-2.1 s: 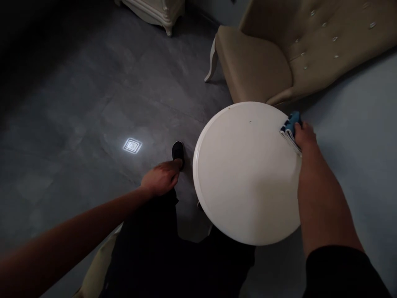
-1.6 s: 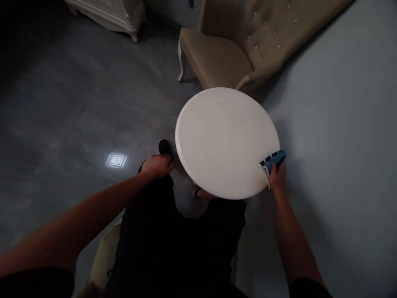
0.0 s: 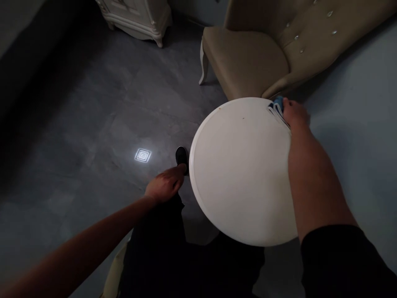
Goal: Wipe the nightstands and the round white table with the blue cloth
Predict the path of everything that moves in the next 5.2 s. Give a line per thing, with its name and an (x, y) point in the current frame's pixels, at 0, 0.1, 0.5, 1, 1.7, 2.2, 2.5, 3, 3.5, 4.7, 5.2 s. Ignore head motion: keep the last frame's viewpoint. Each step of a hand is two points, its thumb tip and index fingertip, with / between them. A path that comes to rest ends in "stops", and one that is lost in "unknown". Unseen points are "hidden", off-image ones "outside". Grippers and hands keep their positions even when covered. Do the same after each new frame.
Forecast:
folded blue cloth: (279, 108) (286, 122) (321, 189) (252, 236) (217, 118) (304, 133) (319, 183) (258, 242) (198, 156) (317, 197) (251, 237)
left hand: (180, 181)/(182, 180) (181, 180)/(183, 180) (188, 185)/(185, 185) (187, 190)/(183, 190) (181, 182)/(183, 180) (183, 180)/(184, 180) (189, 183)/(185, 184) (187, 189)/(184, 188) (182, 186)/(182, 187) (187, 185)/(183, 187) (184, 188)/(183, 187)

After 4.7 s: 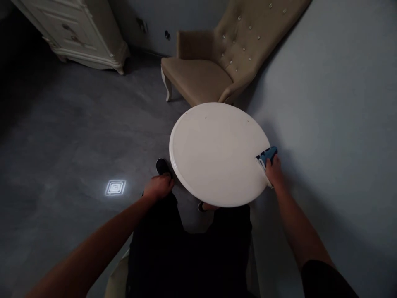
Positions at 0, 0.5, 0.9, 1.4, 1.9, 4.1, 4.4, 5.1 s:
folded blue cloth: (267, 160) (231, 200) (179, 169) (198, 109) (256, 131) (262, 138) (266, 162) (185, 185)
right hand: (263, 157)/(270, 152) (218, 208)/(219, 193) (166, 183)/(160, 172) (189, 103)/(190, 106) (256, 125)/(260, 127) (262, 137)/(268, 134) (266, 163)/(274, 158) (169, 196)/(173, 177)

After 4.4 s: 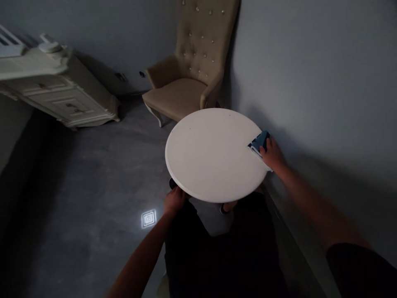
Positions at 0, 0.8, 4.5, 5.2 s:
folded blue cloth: (261, 146) (188, 194) (237, 176) (228, 116)
left hand: (184, 189)/(184, 189) (186, 212)/(186, 207) (173, 140)/(168, 145) (173, 139)/(169, 143)
right hand: (260, 146)/(266, 139) (177, 209)/(175, 190) (229, 184)/(226, 168) (221, 119)/(224, 111)

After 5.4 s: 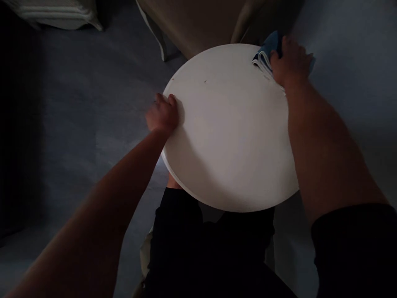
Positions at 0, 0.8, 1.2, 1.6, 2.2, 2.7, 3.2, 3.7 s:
folded blue cloth: (277, 58) (238, 201) (244, 142) (262, 52) (242, 155) (224, 173) (245, 54) (230, 123)
right hand: (272, 40)/(281, 36) (224, 207)/(227, 183) (224, 146)/(233, 124) (247, 40)/(259, 31) (222, 160)/(230, 136) (204, 179)/(207, 153) (226, 44)/(238, 29) (210, 129)/(219, 106)

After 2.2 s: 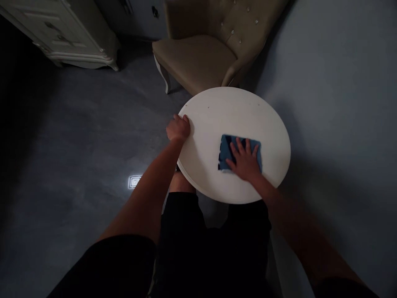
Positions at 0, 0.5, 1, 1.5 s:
folded blue cloth: (239, 154) (228, 167) (234, 93) (229, 133)
right hand: (225, 158)/(229, 142) (212, 173)/(214, 153) (222, 87)/(228, 79) (215, 136)/(220, 122)

